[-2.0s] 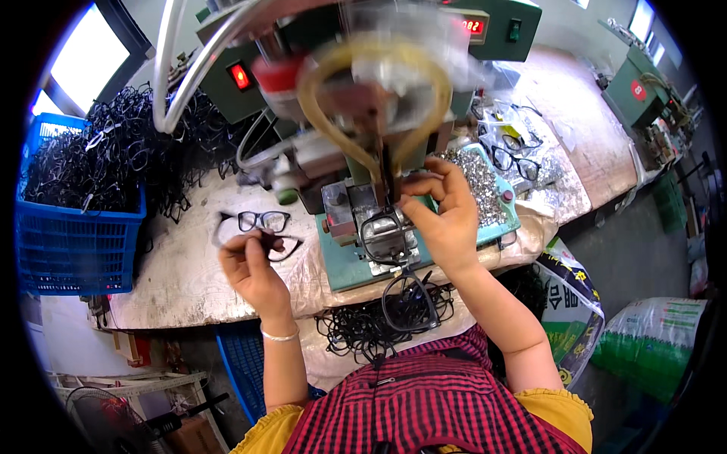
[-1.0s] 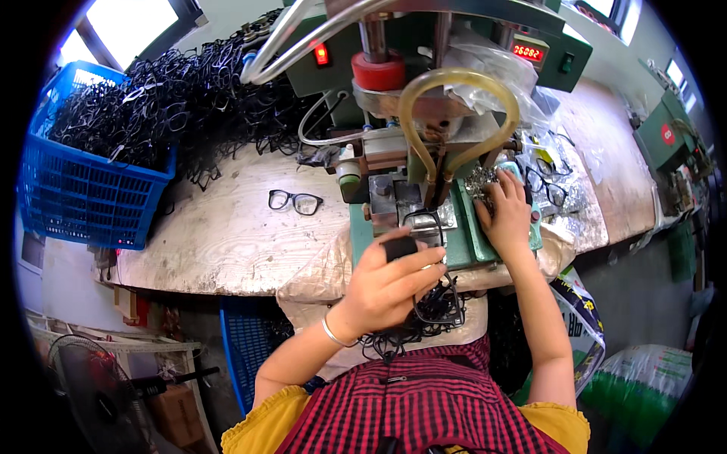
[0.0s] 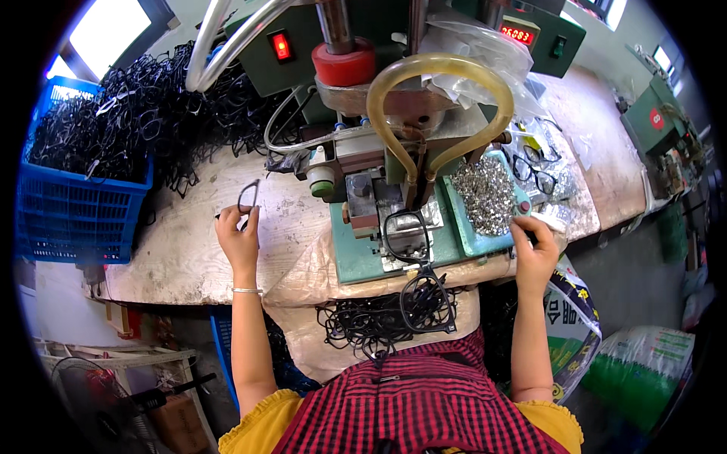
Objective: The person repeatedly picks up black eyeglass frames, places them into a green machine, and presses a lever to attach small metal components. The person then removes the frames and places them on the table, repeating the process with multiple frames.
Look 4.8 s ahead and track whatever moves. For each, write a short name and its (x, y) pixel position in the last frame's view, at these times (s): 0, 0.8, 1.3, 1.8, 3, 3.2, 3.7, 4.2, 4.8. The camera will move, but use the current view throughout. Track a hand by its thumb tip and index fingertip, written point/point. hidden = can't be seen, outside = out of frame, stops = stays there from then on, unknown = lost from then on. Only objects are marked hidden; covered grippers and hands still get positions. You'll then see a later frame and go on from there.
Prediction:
black eyeglass frame: (247, 205) (237, 214) (414, 267) (416, 270) (416, 270) (416, 270) hidden hidden hidden
bunch of black eyeglass frames: hidden hidden hidden hidden (281, 189) (286, 208) stops
black eyeglass frame: hidden hidden hidden hidden hidden (284, 224) (384, 311) (421, 275) (419, 283)
left hand: (253, 211)/(248, 211) (226, 184)/(264, 174) (426, 251)/(433, 267) (405, 284)/(415, 296) (262, 216)/(267, 199) (273, 233)/(284, 210) (365, 261)/(399, 277) (426, 249)/(440, 254) (290, 245)/(286, 242)
right hand: (514, 229)/(518, 220) (410, 201)/(433, 160) (485, 201)/(491, 196) (499, 185)/(499, 182) (434, 197)/(440, 180) (425, 200)/(444, 165) (445, 212)/(449, 179) (491, 197)/(495, 194) (516, 199)/(517, 197)

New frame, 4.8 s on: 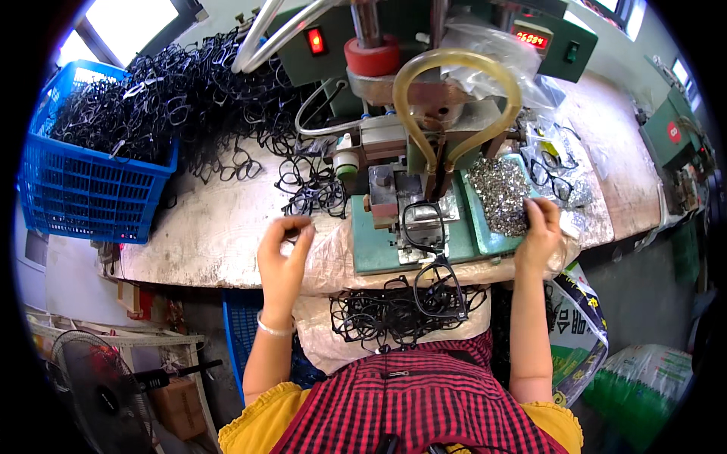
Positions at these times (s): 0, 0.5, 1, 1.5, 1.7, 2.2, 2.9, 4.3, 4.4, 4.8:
black eyeglass frame: hidden (293, 223) (277, 211) (297, 210) (421, 256) (422, 258) (425, 260) hidden hidden hidden
black eyeglass frame: hidden hidden hidden hidden hidden hidden hidden (374, 293) (396, 306) (425, 258)
left hand: (311, 231)/(307, 229) (305, 226)/(303, 218) (269, 209)/(273, 209) (327, 213)/(331, 202) (426, 274)/(444, 262) (429, 273)/(439, 259) (269, 202)/(267, 197) (345, 240)/(353, 248) (379, 256)/(391, 266) (438, 239)/(447, 256)
right hand: (533, 202)/(534, 200) (531, 225)/(534, 219) (446, 193)/(462, 162) (438, 217)/(458, 164) (491, 202)/(495, 187) (488, 191)/(490, 183) (515, 185)/(515, 178) (512, 234)/(521, 228) (510, 225)/(518, 221) (506, 193)/(508, 188)

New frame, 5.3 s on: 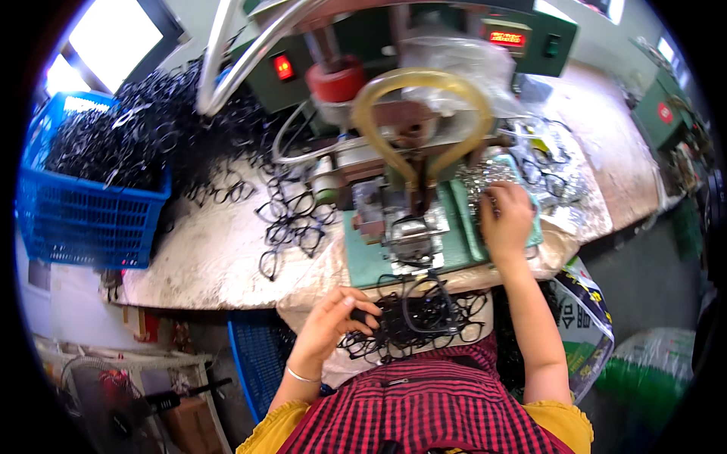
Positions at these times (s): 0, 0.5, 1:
black eyeglass frame: (294, 236) (294, 232) (269, 238)
left hand: (349, 294)/(362, 297) (286, 233)/(289, 224) (269, 232)/(274, 234)
right hand: (489, 194)/(491, 190) (500, 200)/(498, 193) (481, 210)/(479, 199)

